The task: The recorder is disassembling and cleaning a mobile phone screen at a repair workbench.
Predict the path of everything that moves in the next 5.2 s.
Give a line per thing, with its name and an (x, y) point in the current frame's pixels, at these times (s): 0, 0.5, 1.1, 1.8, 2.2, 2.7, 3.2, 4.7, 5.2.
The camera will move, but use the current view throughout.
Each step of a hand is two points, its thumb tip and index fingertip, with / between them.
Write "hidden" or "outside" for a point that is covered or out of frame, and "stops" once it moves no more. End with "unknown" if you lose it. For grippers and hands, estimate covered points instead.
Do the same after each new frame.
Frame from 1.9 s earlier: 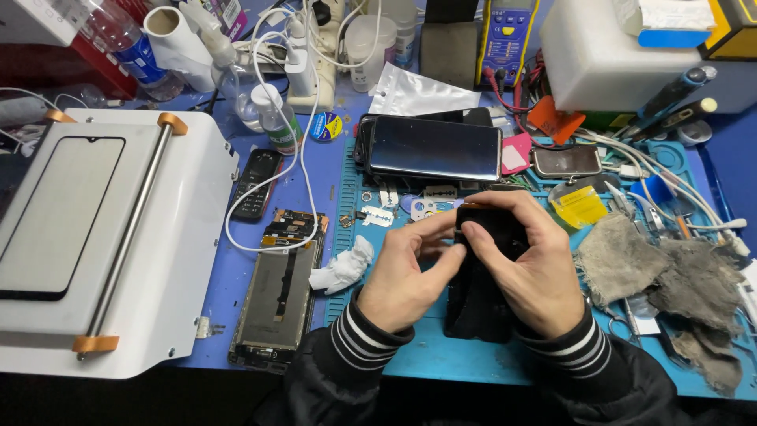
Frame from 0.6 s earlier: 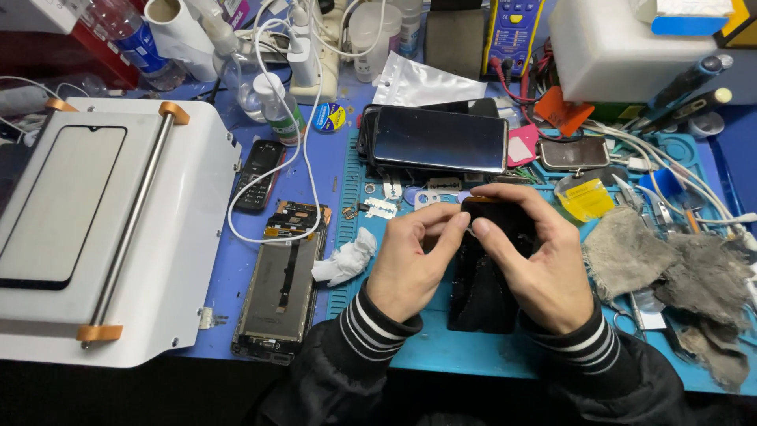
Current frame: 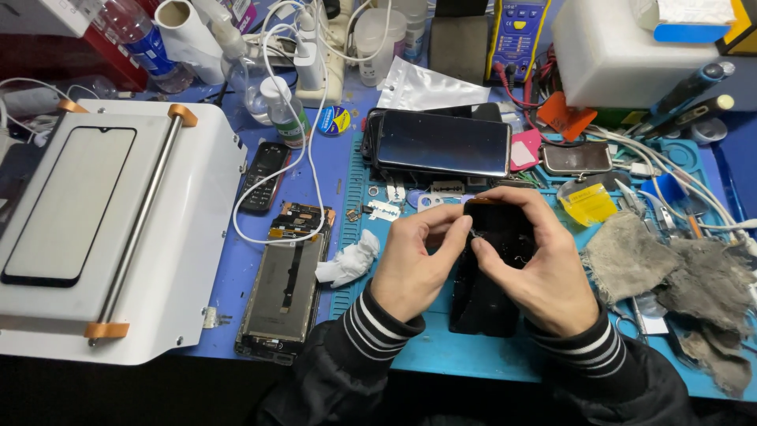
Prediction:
left hand: (468, 220)/(483, 219) (469, 232)/(491, 214) (467, 230)/(489, 213) (468, 234)/(487, 214) (460, 215)/(466, 229) (461, 225)/(461, 228) (467, 220)/(465, 226) (465, 225)/(474, 232) (465, 224)/(472, 241)
right hand: (476, 241)/(480, 199) (478, 225)/(483, 197) (477, 221)/(479, 201) (477, 221)/(479, 199) (470, 231)/(478, 201) (473, 222)/(480, 201) (476, 235)/(481, 195) stops

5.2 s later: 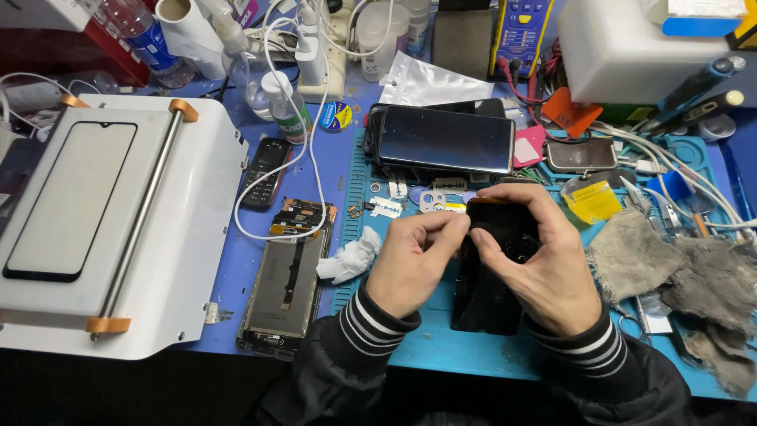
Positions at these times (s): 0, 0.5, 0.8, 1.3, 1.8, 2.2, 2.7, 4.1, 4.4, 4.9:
left hand: (467, 221)/(474, 239) (473, 250)/(487, 230) (468, 229)/(468, 251) (480, 258)/(491, 238) (471, 239)/(479, 250) (476, 228)/(473, 251) (474, 248)/(488, 230) (481, 236)/(482, 233) (486, 260)/(492, 230) (478, 237)/(488, 229)
right hand: (477, 231)/(484, 196) (478, 227)/(485, 196) (475, 243)/(486, 197) (479, 230)/(485, 198) (481, 229)/(485, 201) (481, 240)/(485, 199) (481, 225)/(481, 196) (480, 251)/(478, 193) (481, 228)/(481, 192) (477, 259)/(477, 192)

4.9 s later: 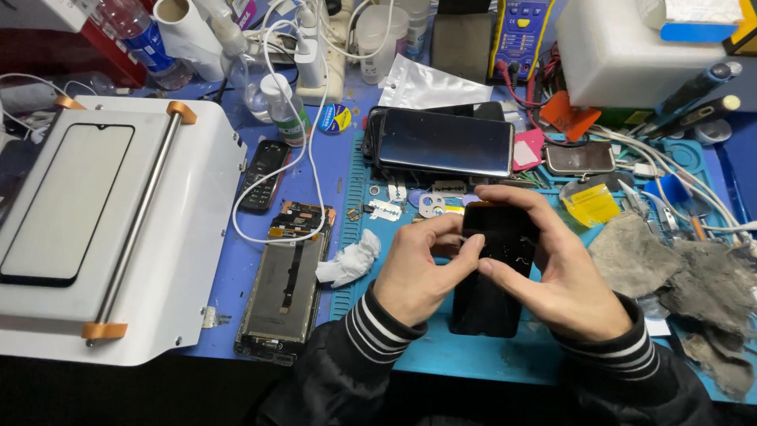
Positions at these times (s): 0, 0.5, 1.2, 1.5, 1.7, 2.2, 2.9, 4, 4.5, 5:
left hand: (481, 239)/(491, 231) (492, 256)/(498, 229) (491, 262)/(495, 225) (490, 237)/(483, 243) (483, 245)/(486, 232) (485, 261)/(493, 236) (477, 247)/(492, 229) (467, 250)/(488, 246) (467, 234)/(482, 225) (451, 234)/(481, 227)
right hand: (481, 261)/(481, 195) (486, 238)/(488, 197) (484, 237)/(487, 196) (485, 263)/(485, 198) (479, 271)/(480, 192) (477, 236)/(483, 191) (474, 278)/(479, 192) (479, 230)/(487, 197) (472, 250)/(485, 198) (474, 242)/(488, 199)

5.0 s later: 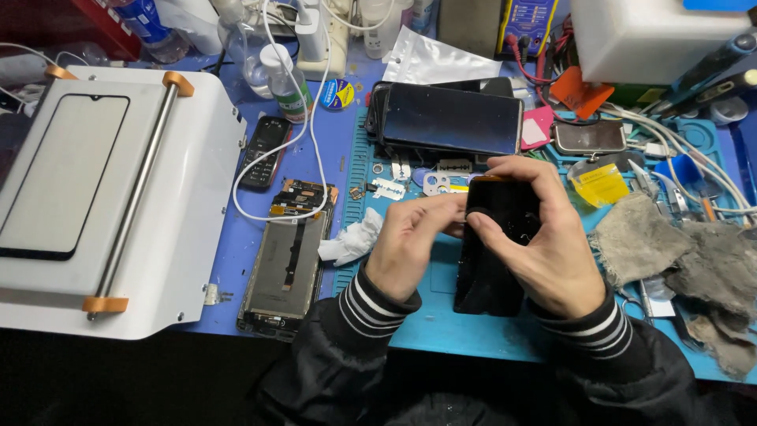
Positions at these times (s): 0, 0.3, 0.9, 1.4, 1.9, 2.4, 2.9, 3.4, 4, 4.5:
left hand: (454, 208)/(484, 202) (467, 202)/(472, 214) (466, 199)/(467, 217) (480, 218)/(497, 210) (470, 218)/(493, 206) (472, 209)/(492, 199) (472, 201)/(470, 224) (468, 202)/(476, 215) (480, 220)/(496, 198) (464, 216)/(483, 203)

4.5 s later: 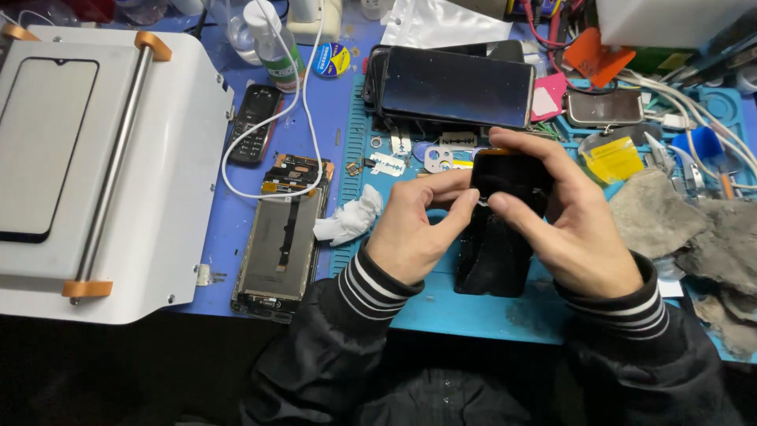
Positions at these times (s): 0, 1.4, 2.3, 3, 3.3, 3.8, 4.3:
black phone screen panel: (502, 221) (509, 225) (522, 219) (514, 220) (509, 220) (514, 221) (509, 226)
left hand: (475, 193)/(496, 179) (483, 195)/(492, 210) (500, 201)/(512, 196) (493, 204)/(507, 192) (492, 190)/(491, 204) (497, 200)/(503, 205) (488, 210)/(495, 210)
right hand: (497, 195)/(498, 137) (497, 193)/(538, 132) (504, 196)/(539, 143) (502, 198)/(534, 145) (498, 211)/(518, 160) (501, 202)/(533, 155) (504, 207)/(516, 161)

